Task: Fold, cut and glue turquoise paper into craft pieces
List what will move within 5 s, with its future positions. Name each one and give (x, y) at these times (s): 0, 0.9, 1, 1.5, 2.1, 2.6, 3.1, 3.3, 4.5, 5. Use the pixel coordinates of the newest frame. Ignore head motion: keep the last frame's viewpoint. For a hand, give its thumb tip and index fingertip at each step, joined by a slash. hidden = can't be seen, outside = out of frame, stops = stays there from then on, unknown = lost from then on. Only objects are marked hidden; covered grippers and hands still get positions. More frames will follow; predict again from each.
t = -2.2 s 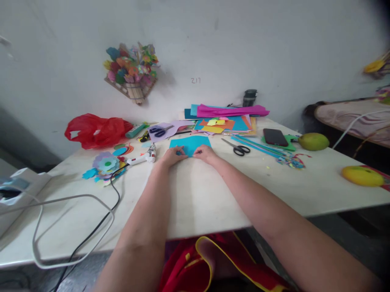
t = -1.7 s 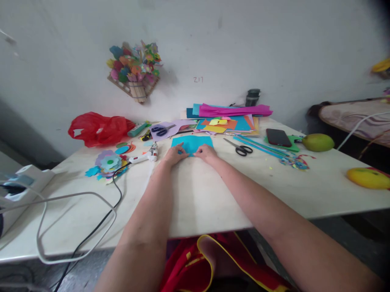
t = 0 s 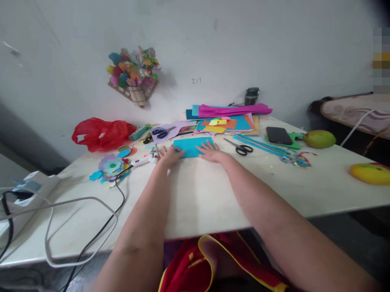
left hand: (187, 153)/(181, 154) (185, 160)/(182, 158) (184, 160)/(182, 158) (184, 159)/(180, 159) (181, 158)/(179, 160) (180, 159)/(178, 161) (181, 151)/(176, 149) (189, 156)/(181, 148) (180, 154)/(174, 146) (196, 155)/(186, 146)
right hand: (198, 156)/(196, 147) (192, 157)/(193, 157) (193, 157)/(193, 157) (191, 156)/(194, 158) (190, 156)/(194, 157) (190, 156)/(192, 151) (190, 157)/(192, 149) (190, 156)/(192, 149) (200, 154)/(199, 150) (199, 154)/(200, 149)

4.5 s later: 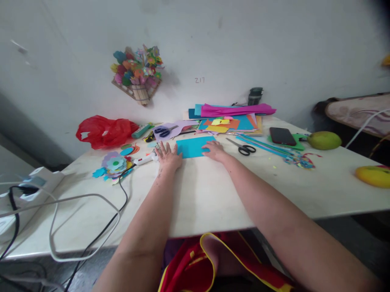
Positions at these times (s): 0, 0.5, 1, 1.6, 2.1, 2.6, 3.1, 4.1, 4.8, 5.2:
left hand: (182, 153)/(176, 144) (198, 154)/(188, 145) (178, 155)/(176, 144) (190, 153)/(191, 155) (189, 152)/(188, 153) (189, 151)/(188, 153) (193, 156)/(193, 156) stops
right hand: (202, 153)/(201, 149) (201, 153)/(202, 148) (201, 154)/(202, 148) (204, 147)/(201, 145) (202, 154)/(200, 156) stops

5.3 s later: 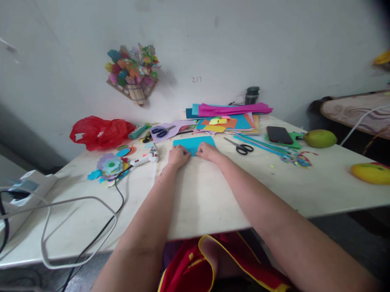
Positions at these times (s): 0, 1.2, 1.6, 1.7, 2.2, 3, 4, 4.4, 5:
left hand: (189, 154)/(188, 155) (192, 152)/(191, 147) (194, 152)/(192, 151) (194, 152)/(193, 151) (193, 152)/(195, 149) (195, 151)/(199, 148) (205, 159)/(210, 154) (209, 158)/(212, 153) (180, 155)/(180, 154)
right hand: (195, 154)/(198, 156) (197, 155)/(201, 156) (201, 154)/(207, 156) (201, 154)/(206, 156) (209, 154)/(211, 154) (213, 154)/(218, 152) (216, 152)/(221, 138) (208, 140)/(204, 136) (192, 155)/(192, 154)

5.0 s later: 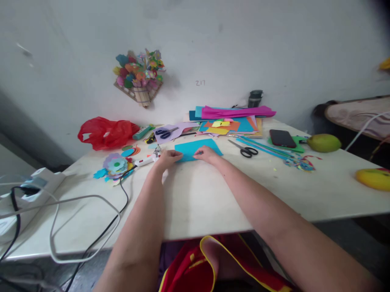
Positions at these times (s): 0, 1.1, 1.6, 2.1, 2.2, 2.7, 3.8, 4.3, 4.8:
left hand: (184, 156)/(183, 155) (183, 159)/(180, 160) (183, 161)/(181, 161) (183, 161)/(180, 161) (183, 161)/(180, 161) (182, 161)/(180, 162) (188, 156)/(181, 148) (186, 156)/(181, 148) unknown
right hand: (195, 156)/(195, 155) (191, 159)/(191, 159) (191, 159)/(192, 159) (190, 158)/(193, 160) (189, 158)/(194, 160) (190, 159)/(195, 159) (190, 157)/(192, 150) (199, 154)/(199, 148) (203, 154)/(204, 148)

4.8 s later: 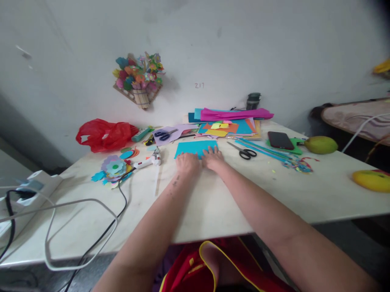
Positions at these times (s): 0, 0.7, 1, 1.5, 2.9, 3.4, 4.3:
right hand: (202, 156)/(203, 151) (200, 158)/(199, 152) (191, 163)/(190, 156) (190, 163)/(192, 156) (184, 167)/(181, 163) (183, 167)/(182, 165) (192, 160)/(193, 153)

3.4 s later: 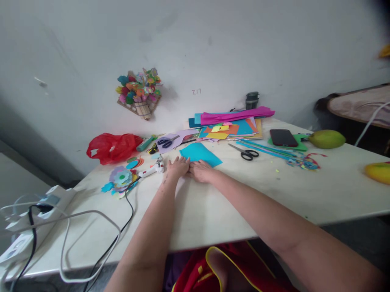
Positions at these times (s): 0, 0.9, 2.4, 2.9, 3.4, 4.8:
white hot glue gun: (155, 167) (155, 167) (155, 167) (155, 167) (154, 165) (183, 146)
left hand: (188, 163)/(190, 159) (189, 165)/(189, 159) (178, 164)/(180, 163) (181, 161)/(181, 160) (158, 164)/(152, 162) (182, 153)/(179, 149)
right hand: (186, 173)/(185, 170) (195, 165)/(196, 157) (197, 163)/(199, 159) (194, 165)/(195, 158) (194, 162)/(195, 157) (189, 158)/(188, 154)

